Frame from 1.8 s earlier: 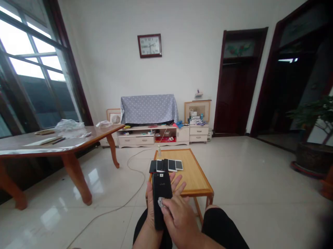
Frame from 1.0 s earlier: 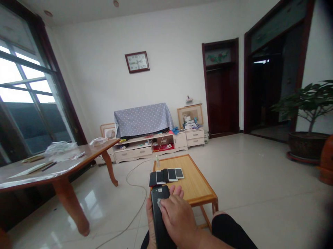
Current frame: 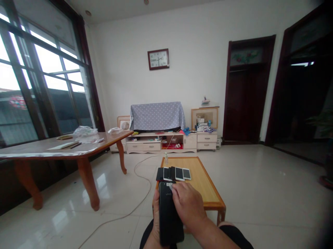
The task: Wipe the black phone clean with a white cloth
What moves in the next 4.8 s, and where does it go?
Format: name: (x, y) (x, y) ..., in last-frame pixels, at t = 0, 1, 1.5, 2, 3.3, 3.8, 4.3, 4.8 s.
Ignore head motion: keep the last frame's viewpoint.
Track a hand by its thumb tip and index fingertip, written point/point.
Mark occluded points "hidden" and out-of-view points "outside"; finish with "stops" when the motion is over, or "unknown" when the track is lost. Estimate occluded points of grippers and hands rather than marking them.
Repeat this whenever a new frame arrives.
black smartphone: (170, 211) (169, 214) (170, 215) (168, 213) (164, 200) (166, 201) (169, 203) (171, 204)
small white cloth: (171, 187) (164, 187) (162, 182) (161, 192) (163, 206) (169, 189) (174, 180) (177, 176)
left hand: (161, 191)/(173, 187) (159, 193)/(168, 187) (157, 191)/(171, 184) (159, 187)/(177, 183) (154, 184)/(175, 179) (155, 183)/(176, 178) (160, 184)/(175, 178) (160, 186)/(174, 179)
right hand: (175, 193)/(172, 196) (168, 187)/(167, 190) (166, 186)/(163, 187) (164, 193)/(162, 195) (167, 209)/(163, 209) (173, 196)/(169, 197) (177, 186)/(174, 187) (179, 182)/(177, 184)

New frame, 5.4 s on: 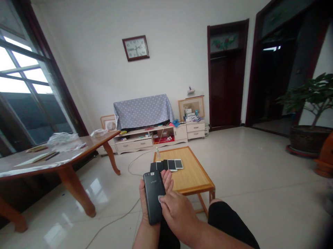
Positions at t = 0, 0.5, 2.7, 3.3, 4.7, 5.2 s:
black smartphone: (155, 196) (155, 193) (157, 191) (158, 197) (165, 195) (167, 195)
small white cloth: (160, 199) (157, 204) (150, 189) (158, 190) (158, 183) (162, 176)
left hand: (144, 181)/(164, 171) (144, 180)/(163, 170) (145, 176)/(164, 166) (145, 181)/(167, 174) (152, 178)/(173, 172) unknown
right hand: (164, 197)/(161, 200) (163, 203)/(159, 204) (160, 194)/(150, 183) (161, 202)/(154, 188) (165, 192)/(158, 183) (169, 185)/(161, 175)

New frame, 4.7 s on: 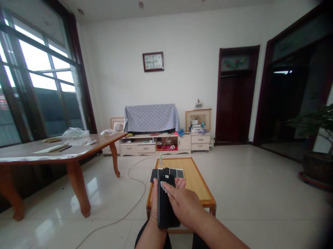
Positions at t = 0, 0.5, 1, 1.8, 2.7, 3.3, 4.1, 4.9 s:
black smartphone: (168, 200) (169, 200) (171, 201) (165, 200) (161, 192) (157, 195) (160, 196) (166, 201)
small white cloth: (164, 186) (167, 180) (167, 179) (167, 183) (160, 208) (166, 207) (169, 202) (172, 193)
right hand: (169, 196)/(163, 186) (173, 190)/(167, 180) (171, 188)/(166, 179) (172, 192)/(166, 183) (162, 210)/(159, 210) (166, 210)/(164, 211) (169, 203)/(168, 205) (174, 200)/(169, 195)

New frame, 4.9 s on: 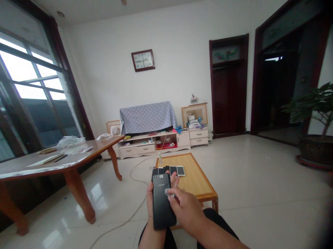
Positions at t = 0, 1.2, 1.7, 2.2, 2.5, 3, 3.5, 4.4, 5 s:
black smartphone: (163, 201) (161, 203) (161, 206) (161, 203) (159, 201) (158, 203) (158, 204) (157, 201) (159, 199)
small white cloth: (169, 192) (160, 188) (157, 186) (158, 199) (156, 207) (160, 202) (167, 193) (166, 206) (166, 199)
left hand: (153, 183)/(167, 173) (154, 184)/(168, 176) (155, 186)/(167, 178) (152, 187)/(166, 178) (151, 186)/(164, 177) (149, 186)/(163, 177) (150, 186)/(163, 177) (147, 184)/(160, 174) (152, 181)/(160, 175)
right hand: (172, 198)/(167, 194) (159, 200)/(155, 186) (155, 199)/(153, 186) (156, 216)/(152, 202) (155, 226)/(150, 210) (158, 217)/(157, 199) (160, 208)/(163, 188) (161, 226)/(159, 203) (158, 227)/(161, 211)

